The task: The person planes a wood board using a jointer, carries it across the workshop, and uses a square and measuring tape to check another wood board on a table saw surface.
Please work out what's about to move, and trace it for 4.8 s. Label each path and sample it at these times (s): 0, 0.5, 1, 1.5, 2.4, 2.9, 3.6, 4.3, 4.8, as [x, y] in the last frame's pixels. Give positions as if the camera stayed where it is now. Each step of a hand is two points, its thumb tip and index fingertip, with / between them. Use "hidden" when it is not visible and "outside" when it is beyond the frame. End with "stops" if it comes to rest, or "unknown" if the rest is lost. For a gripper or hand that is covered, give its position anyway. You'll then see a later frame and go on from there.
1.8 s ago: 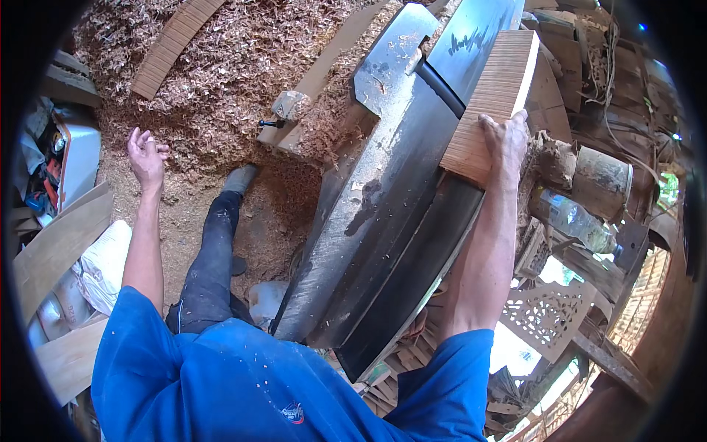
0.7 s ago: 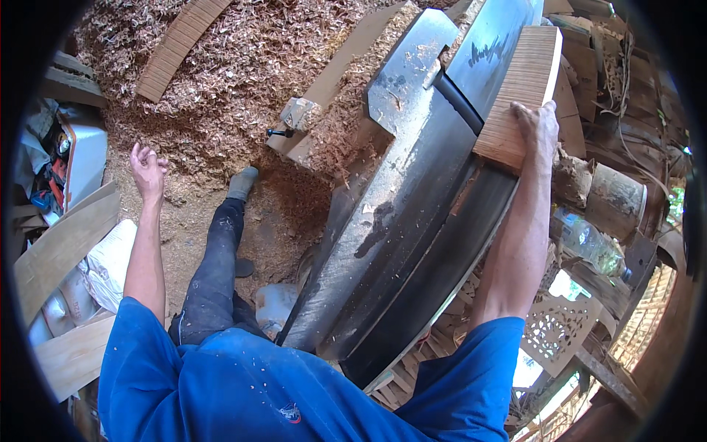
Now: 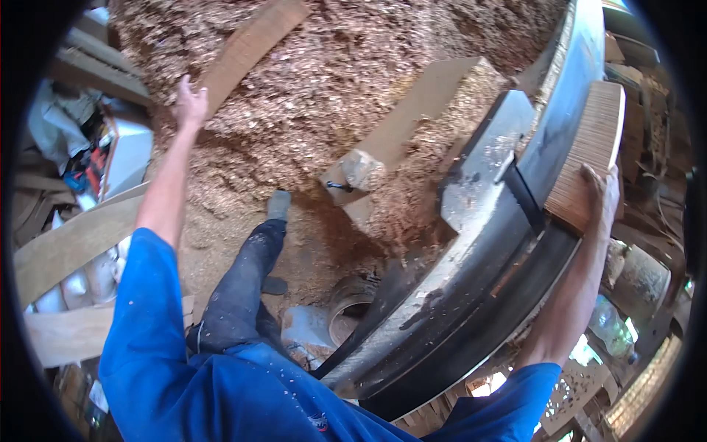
short wooden board: [589, 155] [585, 140] [607, 167] outside [285, 381] [290, 383] [300, 422] stops
rough-sawn wooden board: [245, 52] [241, 51] [257, 65] [175, 185] [241, 355] [310, 416] [336, 413] [288, 439] [279, 392]
left hand: [201, 88]/[181, 76] [213, 67]/[202, 48] [238, 83]/[227, 62] [173, 164]/[165, 134] [193, 318]/[202, 287] [307, 413]/[335, 376] [342, 408]/[369, 419] [246, 339]/[284, 340] [266, 366]/[269, 338]
right hand: [586, 164]/[603, 166] [580, 161]/[597, 167] [593, 185]/[601, 188] outside [281, 376]/[280, 370] [295, 382]/[295, 377] outside outside outside

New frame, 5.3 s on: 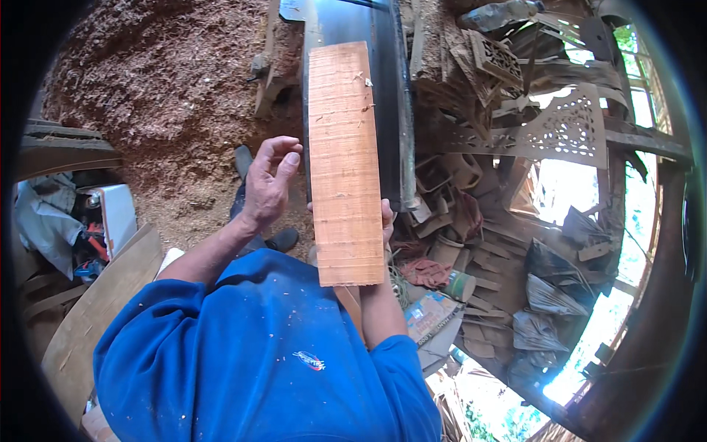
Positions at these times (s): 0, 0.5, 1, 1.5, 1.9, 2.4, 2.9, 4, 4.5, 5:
rough-sawn wooden board: [345, 164] [361, 164] [365, 234] [354, 107] [358, 85] [358, 62] [359, 56] [358, 34] [358, 25] [358, 16]
left hand: [295, 155]/[296, 143] [296, 149]/[298, 140] [315, 187]/[318, 177] [311, 112]/[301, 100] [313, 104]/[298, 100] [314, 106]/[301, 104] unknown
right hand: [388, 199]/[333, 179] [351, 219]/[371, 188] [347, 286]/[360, 266] [336, 132]/[353, 101] [339, 92]/[359, 66] [340, 59]/[351, 39] [342, 51]/[353, 32] [342, 26]/[353, 12] [344, 15]/[354, 2] [343, 4]/outside

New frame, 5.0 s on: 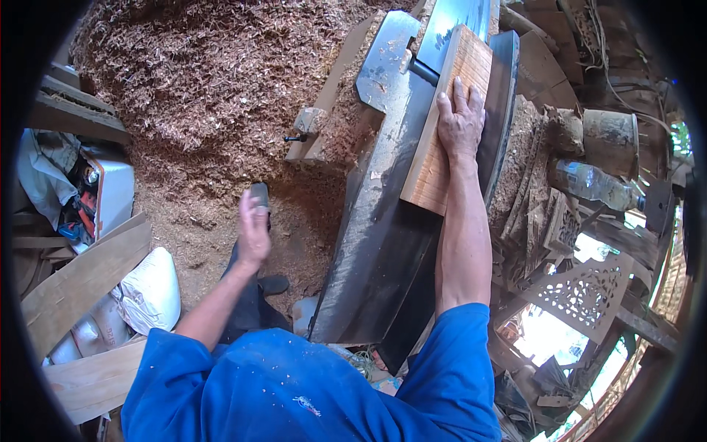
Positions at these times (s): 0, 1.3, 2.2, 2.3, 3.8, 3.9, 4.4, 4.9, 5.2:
rough-sawn wooden board: [450, 119] [461, 85] [465, 67] [465, 67] [473, 48] [473, 41] [487, 38] [482, 22] [515, 127]
left hand: [259, 207]/[247, 190] [242, 233]/[229, 219] [243, 224]/[229, 211] [243, 224]/[229, 211] [235, 211]/[221, 198] [236, 209]/[222, 196] [218, 193]/[206, 180] [238, 127]/[237, 103] [400, 313]/[440, 252]
right hand: [441, 95]/[459, 80] [451, 62]/[466, 52] [455, 46]/[470, 37] [454, 44]/[469, 36] [465, 18]/[479, 14] [465, 15]/[480, 12] [479, 27]/[471, 23] [518, 33]/[491, 10] [529, 162]/[495, 95]

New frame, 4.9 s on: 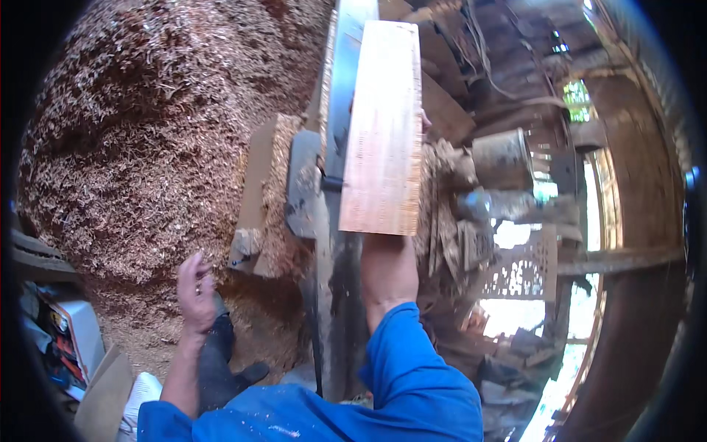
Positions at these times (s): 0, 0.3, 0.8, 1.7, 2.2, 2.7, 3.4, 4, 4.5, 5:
rough-sawn wooden board: [383, 127] [423, 259] [361, 411] [361, 327] [355, 270] [366, 275] [365, 261] [352, 237] [352, 221] [366, 218]
left hand: [212, 281]/[201, 259] [387, 379]/[397, 346] [342, 441]/[358, 432] [371, 299]/[376, 277] [374, 243]/[376, 219] [376, 233]/[376, 211] [376, 219]/[376, 198] [378, 203]/[378, 182] [377, 190]/[378, 169] [377, 174]/[378, 154]
right hand: [416, 131]/[390, 110] [437, 267]/[405, 227] [351, 428]/[363, 412] [343, 382]/[358, 367] unknown

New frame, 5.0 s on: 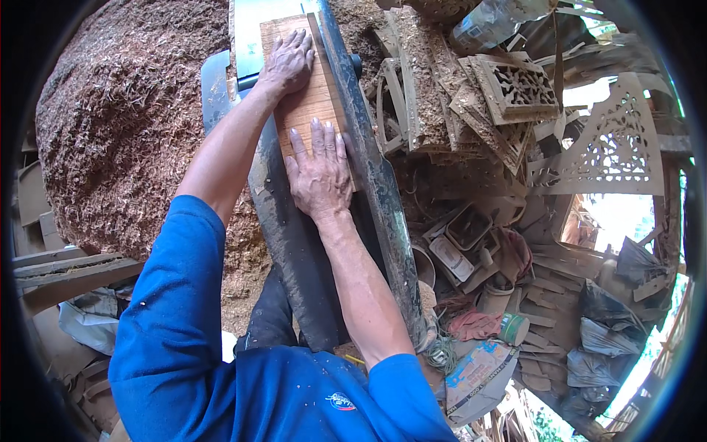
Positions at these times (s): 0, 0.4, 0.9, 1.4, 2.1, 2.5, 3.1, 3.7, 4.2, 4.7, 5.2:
rough-sawn wooden board: [305, 99] [302, 84] [299, 74] [300, 64] [293, 46] [286, 40] [288, 32] [288, 25] [286, 21] [278, 19] [287, 18]
left hand: [310, 51]/[307, 35] [309, 39]/[305, 25] [307, 33]/[303, 18] [311, 20]/[306, 7] [310, 23]/[307, 9] [307, 31]/[307, 16] [307, 21]/[307, 8] [306, 16]/[306, 4] [303, 12]/[305, 2] unknown
right hand: [289, 158]/[297, 129] [286, 143]/[293, 115] [282, 125]/[290, 99] [284, 106]/[291, 82] [281, 77]/[289, 57] [281, 69]/[289, 49] [280, 59]/[289, 41] [278, 51]/[287, 34] [279, 45]/[286, 30] [283, 42]/[286, 33] [283, 40]/[287, 28]

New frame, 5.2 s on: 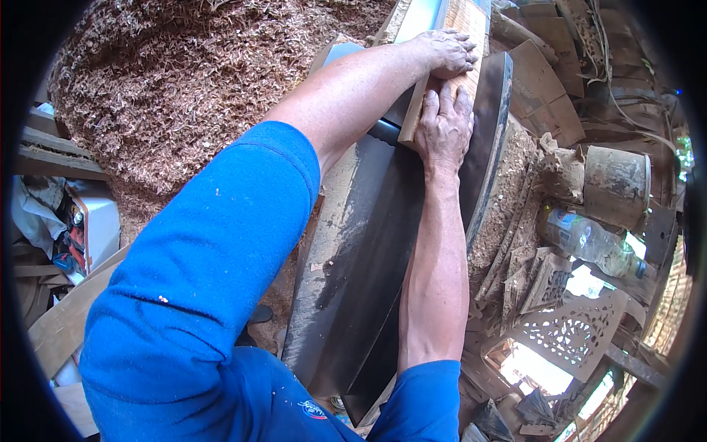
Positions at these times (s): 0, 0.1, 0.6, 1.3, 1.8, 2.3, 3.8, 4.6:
rough-sawn wooden board: [450, 69] [452, 68] [453, 68] [452, 15] [397, 96] [347, 394] [422, 274] [434, 252]
right hand: [434, 96]/[446, 83] [435, 98]/[445, 84] [431, 99]/[447, 84] [418, 36]/[441, 29] [337, 238]/[396, 192] [323, 432]/[361, 415] [401, 290]/[456, 279] [415, 267]/[471, 254]

